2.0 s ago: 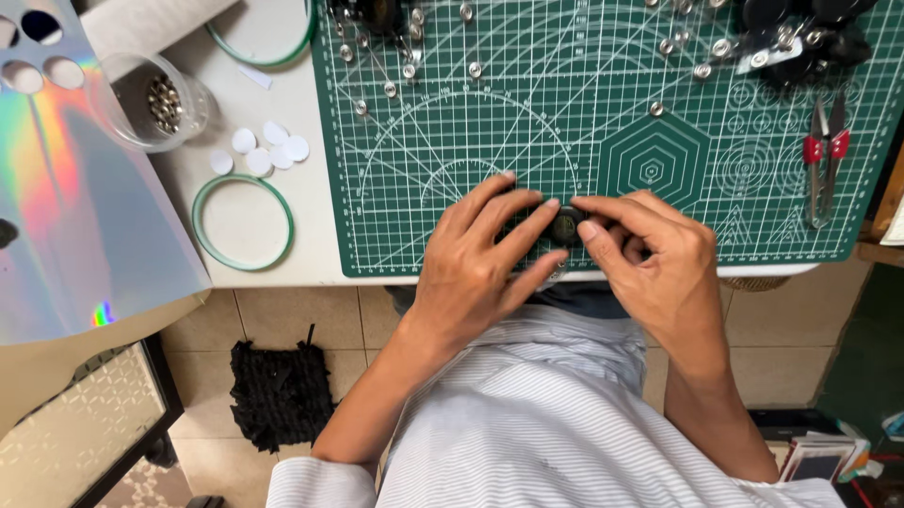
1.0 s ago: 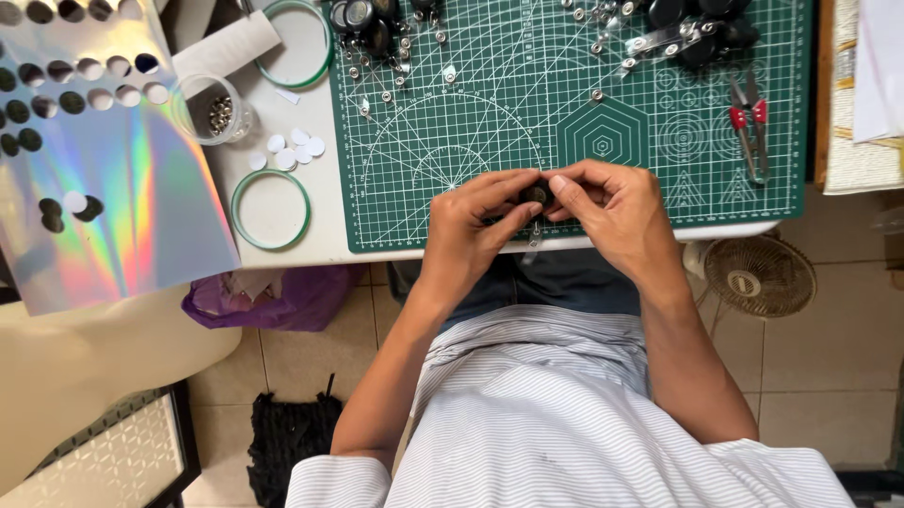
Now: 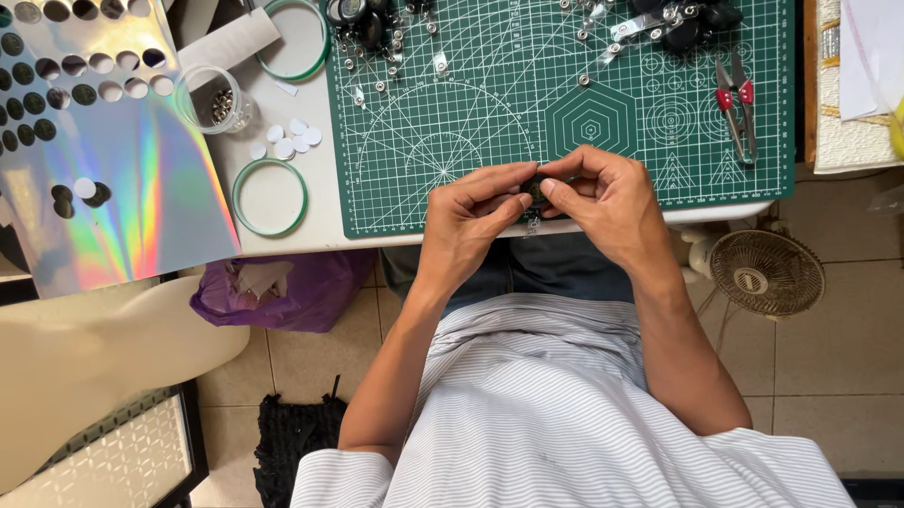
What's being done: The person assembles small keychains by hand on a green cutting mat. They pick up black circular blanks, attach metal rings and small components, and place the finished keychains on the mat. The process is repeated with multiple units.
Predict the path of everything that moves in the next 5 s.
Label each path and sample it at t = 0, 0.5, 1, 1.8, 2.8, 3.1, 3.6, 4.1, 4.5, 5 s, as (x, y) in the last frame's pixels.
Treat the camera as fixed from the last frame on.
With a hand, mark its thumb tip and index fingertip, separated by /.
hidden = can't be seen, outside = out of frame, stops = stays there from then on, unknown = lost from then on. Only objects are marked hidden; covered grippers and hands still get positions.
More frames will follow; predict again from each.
left hand: (525, 199)/(530, 165) (525, 200)/(528, 170) (525, 190)/(531, 170) (524, 184)/(530, 169) (526, 202)/(529, 168) (528, 200)/(531, 169) (522, 192)/(531, 176) (522, 181)/(531, 167) (527, 184)/(530, 176) (521, 189)/(533, 163)
right hand: (547, 182)/(541, 173) (546, 202)/(545, 177) (544, 198)/(545, 173) (547, 198)/(544, 177) (544, 201)/(543, 176) (546, 195)/(545, 179) (543, 189)/(546, 188) (538, 200)/(539, 177) stops

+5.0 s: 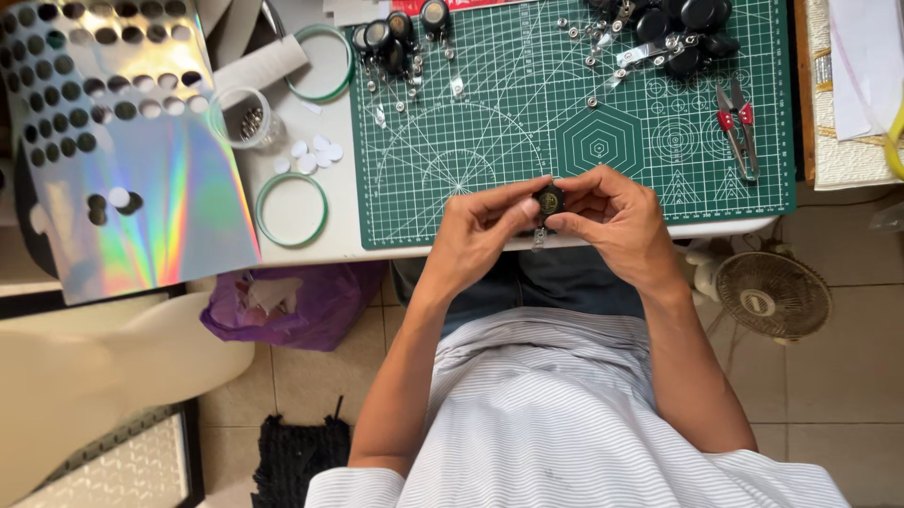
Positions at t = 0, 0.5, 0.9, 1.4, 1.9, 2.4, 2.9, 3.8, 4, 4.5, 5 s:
black badge reel with gold emblem: (548, 200) (544, 200) (544, 206) (544, 211) (545, 203) (545, 207) (545, 198) (515, 175) (511, 102) outside outside
left hand: (534, 205)/(544, 181) (533, 206)/(536, 179) (533, 210)/(536, 187) (538, 204)/(540, 189) (540, 216)/(541, 182) (540, 209)/(543, 184) (535, 203)/(538, 181) (521, 196)/(507, 145) (515, 131)/(499, 76) (505, 2)/outside outside
right hand: (555, 218)/(556, 188) (549, 208)/(550, 189) (554, 208)/(551, 196) (554, 207)/(551, 199) (551, 210)/(553, 193) (553, 197)/(558, 196) (553, 210)/(552, 189) (567, 194)/(557, 170) (564, 185)/(552, 165) (564, 174)/(553, 158) (564, 176)/(554, 160)

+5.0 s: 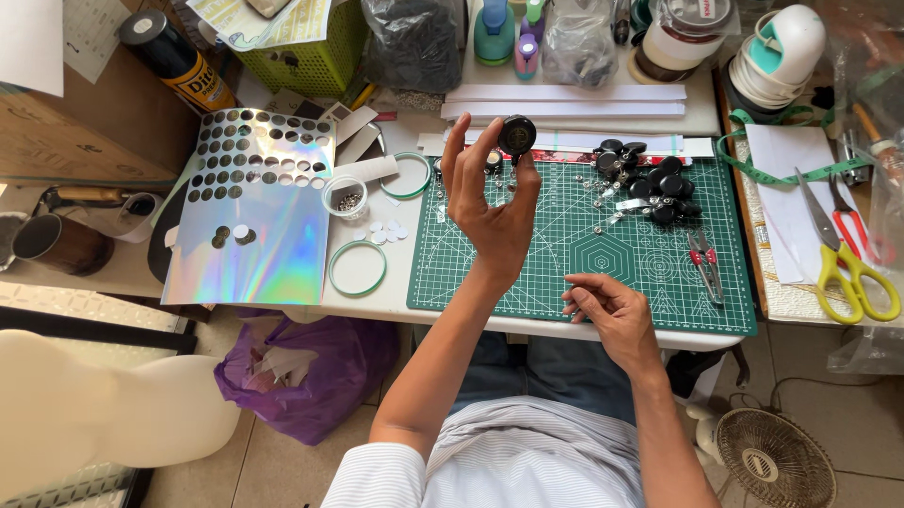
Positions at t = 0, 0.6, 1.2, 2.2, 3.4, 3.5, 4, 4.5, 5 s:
black badge reel with gold emblem: (516, 135) (510, 153) (431, 156) (482, 171) stops
plain black badge reel: (671, 165) (671, 165) (671, 165) (671, 165) (671, 165) (671, 165) (671, 180) (703, 164) (585, 229)
left hand: (526, 156)/(502, 125) (518, 176)/(494, 149) (442, 186)/(416, 161) (494, 188)/(475, 159) (509, 279)/(500, 262) (510, 278)/(500, 262) (506, 278)/(498, 262) (505, 267)/(499, 249) (586, 274)/(587, 249)
right hand: (575, 293)/(568, 280) (578, 295)/(571, 282) (576, 309)/(569, 297) (568, 313)/(562, 302) (691, 224)/(690, 209) (683, 226)/(682, 205) (681, 209)/(692, 188) (698, 201)/(716, 174) (596, 291)/(599, 261)

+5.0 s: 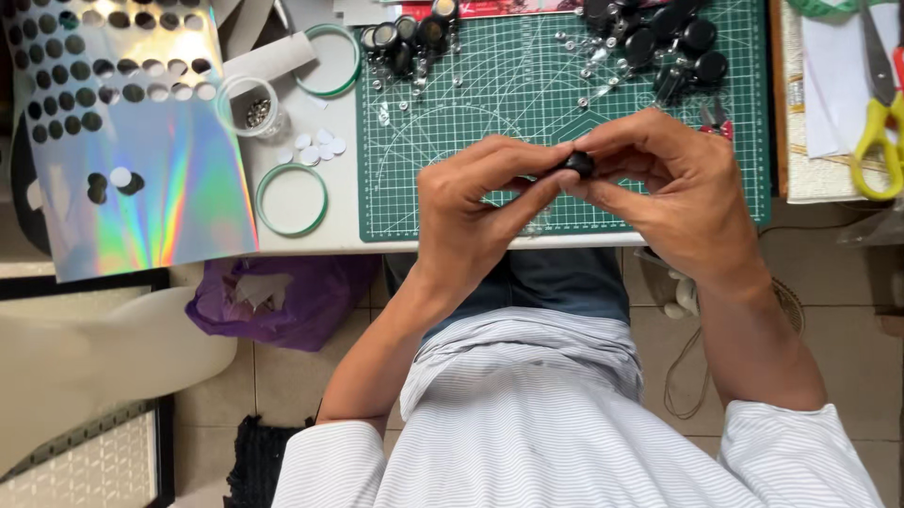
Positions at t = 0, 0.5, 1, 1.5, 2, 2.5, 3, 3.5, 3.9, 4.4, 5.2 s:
plain black badge reel: (576, 165) (538, 185) (524, 261) (515, 188) (514, 180) (516, 187) (517, 193) (520, 199) (521, 199) (522, 202) (523, 208)
left hand: (572, 173)/(573, 138) (525, 179)/(530, 157) (525, 273)/(529, 255) (508, 235)/(511, 203) (520, 233)/(516, 200) (520, 237)/(512, 212) stops
right hand: (585, 188)/(589, 150) (541, 146)/(545, 159) (550, 294)/(548, 259) (546, 242)/(546, 207) (544, 243)/(544, 206) (546, 256)/(544, 218) (549, 259)/(555, 229) (549, 259)/(554, 233) (549, 258)/(555, 232) (549, 257)/(555, 233) (541, 278)/(549, 231)

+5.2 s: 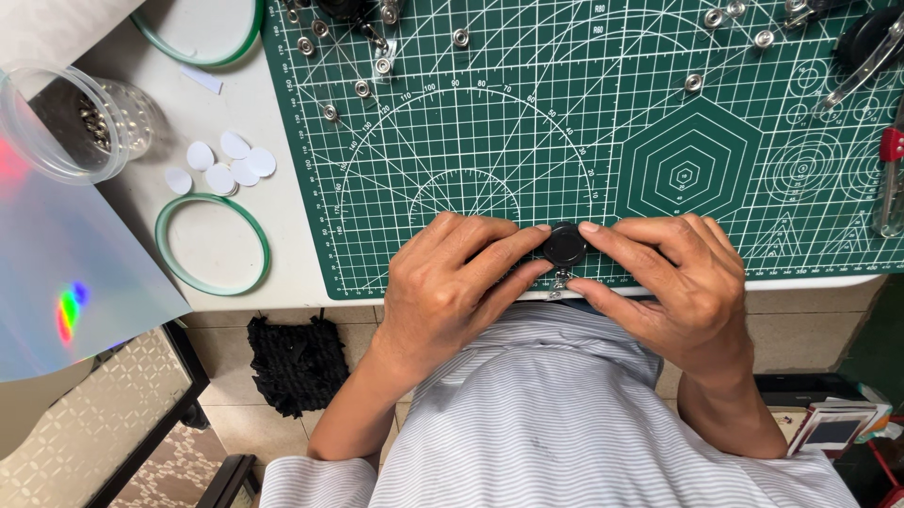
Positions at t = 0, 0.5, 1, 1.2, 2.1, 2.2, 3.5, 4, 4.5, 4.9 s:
small dark round sticker: outside outside outside outside outside outside outside outside outside (324, 321)
left hand: (547, 267)/(541, 231) (545, 266)/(539, 230) (545, 266)/(539, 232) (546, 266)/(540, 233) (544, 265)/(541, 227) (544, 267)/(542, 224) (272, 237)/(267, 231) outside outside (360, 268)/(355, 232)
right hand: (570, 288)/(589, 236) (570, 282)/(587, 235) (577, 267)/(592, 234) (580, 266)/(591, 235) (579, 263)/(591, 231) (577, 263)/(590, 231) (729, 126)/(726, 95) (732, 121)/(732, 84) (735, 116)/(735, 87) (765, 113)/(778, 92)

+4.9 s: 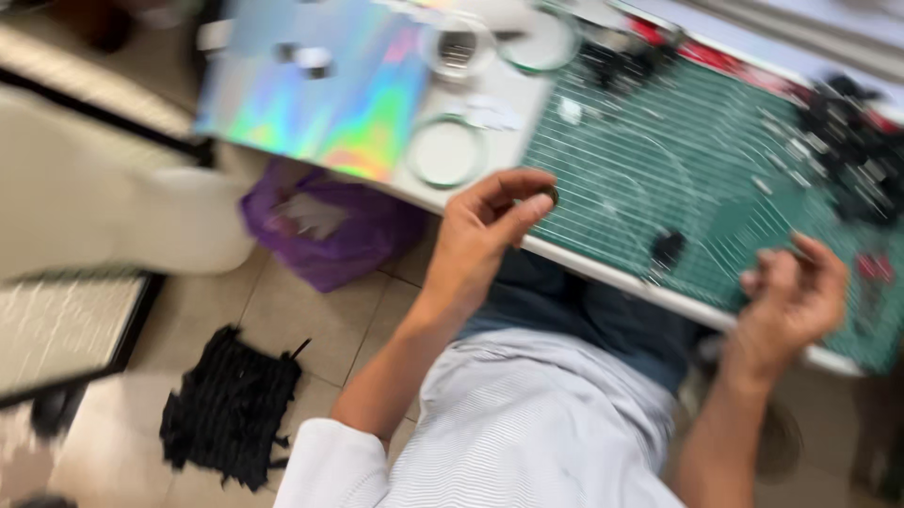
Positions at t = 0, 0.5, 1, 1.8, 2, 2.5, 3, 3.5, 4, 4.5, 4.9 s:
small dark round sticker: (549, 196) (667, 308) (662, 317) (677, 315) (677, 316) (681, 321) (672, 323) stops
left hand: (541, 209)/(547, 188) (652, 319)/(657, 297) (648, 315)/(655, 293) (661, 323)/(670, 309) (662, 324)/(670, 309) (663, 332)/(675, 315) (657, 335)/(668, 318) (655, 335)/(664, 320) (655, 334)/(669, 321) (659, 345)/(674, 330) (655, 339)/(668, 320)
right hand: (785, 255)/(793, 245) (659, 320)/(658, 306) (652, 325)/(648, 317) (657, 331)/(660, 314) (657, 330)/(661, 311) (663, 330)/(666, 315) (662, 332)/(662, 314) (662, 334)/(655, 316) stops

